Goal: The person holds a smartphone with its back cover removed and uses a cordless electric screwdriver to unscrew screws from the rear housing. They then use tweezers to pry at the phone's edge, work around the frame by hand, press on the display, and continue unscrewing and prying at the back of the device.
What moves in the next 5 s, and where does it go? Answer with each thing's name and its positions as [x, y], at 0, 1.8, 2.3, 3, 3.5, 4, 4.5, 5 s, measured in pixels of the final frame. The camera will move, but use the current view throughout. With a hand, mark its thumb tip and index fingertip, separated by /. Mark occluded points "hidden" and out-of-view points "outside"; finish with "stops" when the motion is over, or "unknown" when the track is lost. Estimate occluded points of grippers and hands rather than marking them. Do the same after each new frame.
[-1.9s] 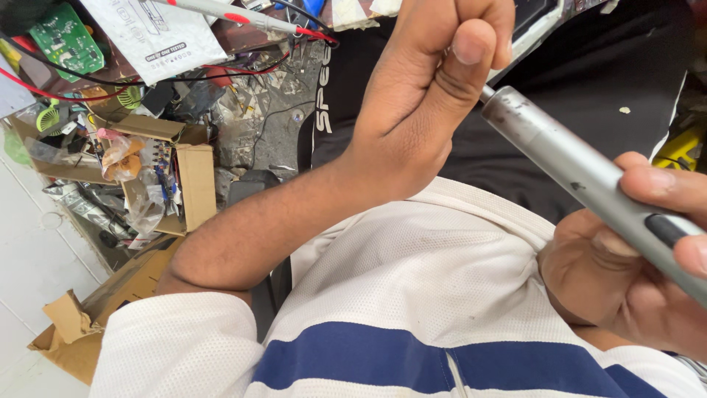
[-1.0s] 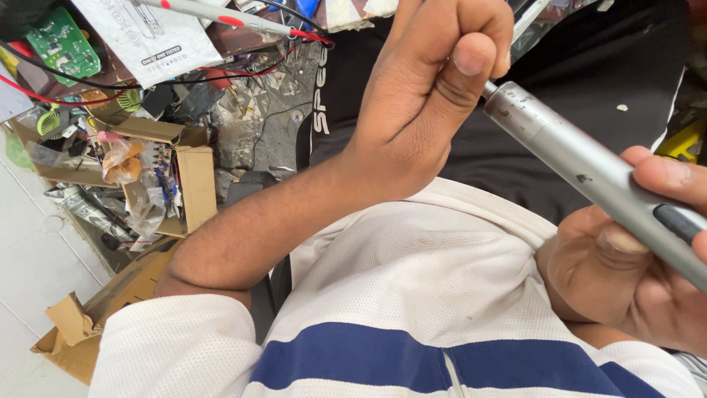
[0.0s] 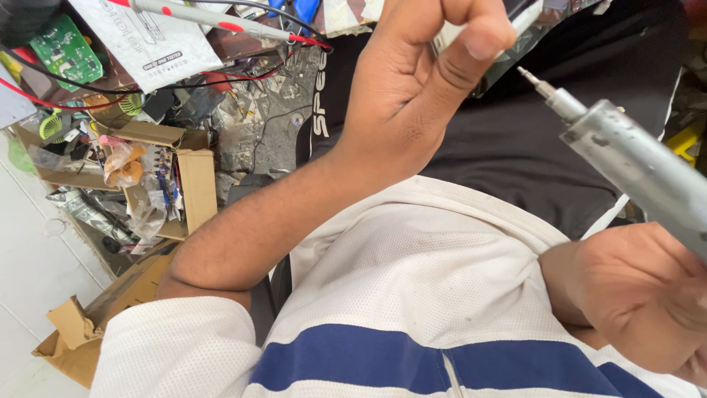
Samsung smartphone without back cover: [510, 15] outside outside outside outside outside outside outside
silver electric screwdriver: [652, 177] outside stops
metal tweezers: hidden hidden outside [633, 171] [617, 184] [667, 105] [617, 187] [613, 182]
left hand: [477, 46]/[486, 62] outside/[414, 10] outside [375, 11]/[416, 46] [371, 30]/[417, 58] [377, 17]/[418, 48] [393, 35]/[427, 59] [390, 48]/[424, 67]

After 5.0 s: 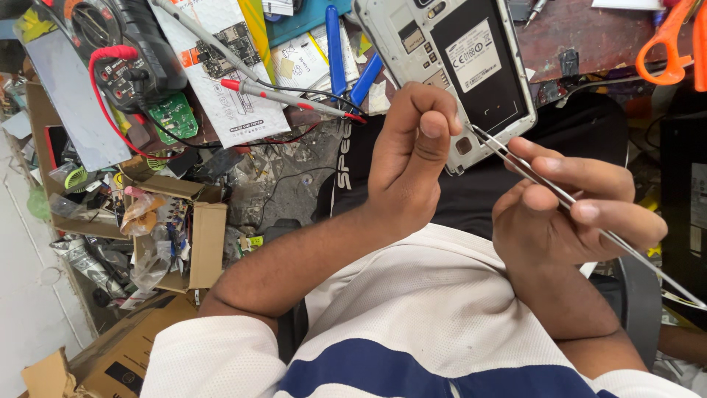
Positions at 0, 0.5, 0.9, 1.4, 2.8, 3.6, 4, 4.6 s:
Samsung smartphone without back cover: [446, 64] [428, 68] [418, 68] [433, 72] [472, 76] [460, 76] [465, 76] [484, 83]
metal tweezers: [580, 212] [573, 203] [570, 193] [582, 199] [608, 212] [633, 168] [638, 138] [599, 236]
left hand: [433, 125]/[450, 137] [422, 141]/[442, 149] [417, 145]/[436, 149] [421, 143]/[441, 151] [492, 124]/[485, 131] [471, 130]/[470, 133] [465, 112]/[468, 118] [507, 134]/[499, 141]
right hand: [534, 195]/[592, 199] [537, 188]/[583, 194] [535, 182]/[578, 183] [540, 189]/[583, 186] [569, 208]/[624, 194] [607, 164]/[654, 167] [645, 152]/[675, 138] [539, 198]/[612, 224]

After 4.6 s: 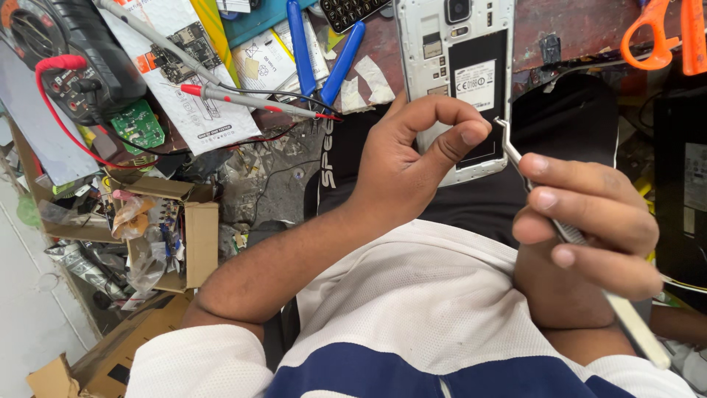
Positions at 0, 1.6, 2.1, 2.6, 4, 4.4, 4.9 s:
Samsung smartphone without back cover: [455, 80] [546, 45] [552, 51] [552, 60] [391, 58] [398, 64] [403, 71]
metal tweezers: [577, 241] [635, 42] [649, 50] [653, 58] [593, 231] [595, 223] [601, 207]
right hand: [515, 201]/[590, 229] [553, 65]/[574, 29] [563, 74]/[585, 36] [575, 87]/[590, 47] [528, 203]/[604, 211] [554, 196]/[586, 168] [572, 198]/[626, 191]

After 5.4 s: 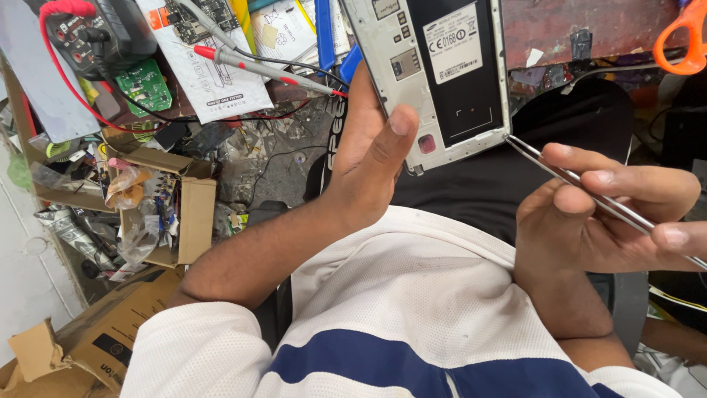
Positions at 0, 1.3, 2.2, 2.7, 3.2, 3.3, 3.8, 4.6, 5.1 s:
Samsung smartphone without back cover: [431, 50] [429, 54] [488, 85] [476, 79] [502, 104] [496, 116] [572, 86] [533, 121] [527, 133]
metal tweezers: [613, 207] [614, 200] [605, 220] [613, 208] [655, 82] [591, 101] [666, 91] [629, 110] [626, 128]
left hand: [399, 116]/[395, 51] [403, 117]/[394, 55] [492, 171]/[483, 155] [482, 164]/[488, 146] [481, 181]/[484, 171] [482, 182]/[483, 171] outside [476, 189]/[491, 141] [451, 199]/[482, 138]
right hand: [570, 181]/[649, 178] [577, 197]/[650, 198] [543, 204]/[621, 219] [549, 203]/[617, 201] [689, 124]/[604, 126] [540, 116]/[543, 114] [604, 84]/[609, 59] [553, 116]/[542, 101] [584, 138]/[546, 108]

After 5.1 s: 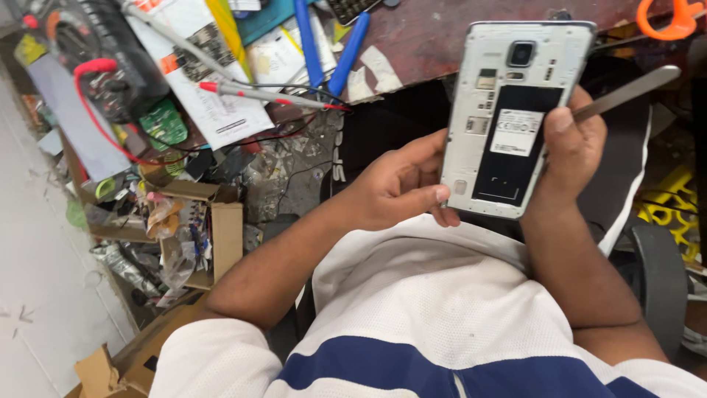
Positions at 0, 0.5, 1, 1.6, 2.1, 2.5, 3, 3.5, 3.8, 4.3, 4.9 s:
Samsung smartphone without back cover: [510, 119] [513, 123] [487, 100] [480, 96] [366, 124] [389, 138] [403, 157] [406, 147] [424, 163] [501, 188] [474, 58]
metal tweezers: [608, 102] [664, 185] [602, 121] [581, 132] [452, 145] outside hidden hidden hidden outside outside
left hand: [445, 191]/[470, 130] [436, 200]/[467, 135] [433, 181]/[449, 112] [445, 164]/[445, 110] [393, 164]/[378, 85] [407, 183]/[409, 103] [409, 182]/[435, 89] [368, 144]/[446, 138] [439, 224]/[432, 95] [512, 241]/[520, 92] [490, 76]/outside
right hand: [565, 116]/[530, 93] [698, 93]/[659, 70] [530, 120]/[520, 104] [504, 125]/[500, 101] [446, 183]/[429, 116] [579, 20]/outside [533, 9]/outside [498, 105]/[497, 83] outside outside [488, 123]/[486, 57]

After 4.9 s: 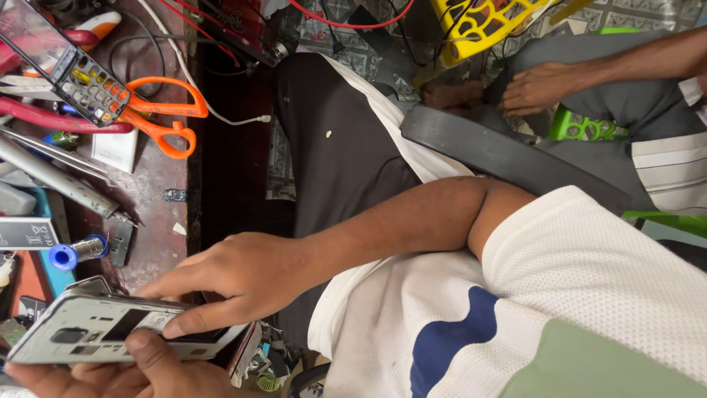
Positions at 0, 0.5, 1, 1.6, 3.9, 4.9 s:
Samsung smartphone without back cover: [127, 332] [149, 331] [186, 276] [189, 255] [152, 291] [207, 309]
left hand: [144, 325]/[38, 363] [113, 359]/[84, 340] [214, 309]/[137, 287] [206, 293]/[126, 282] [184, 296]/[164, 301] [210, 357]/[178, 397]
right hand: [183, 330]/[149, 296] [188, 313]/[166, 287] [227, 254]/[202, 246] [252, 222]/[215, 215] [186, 288]/[165, 259] [225, 287]/[233, 260]

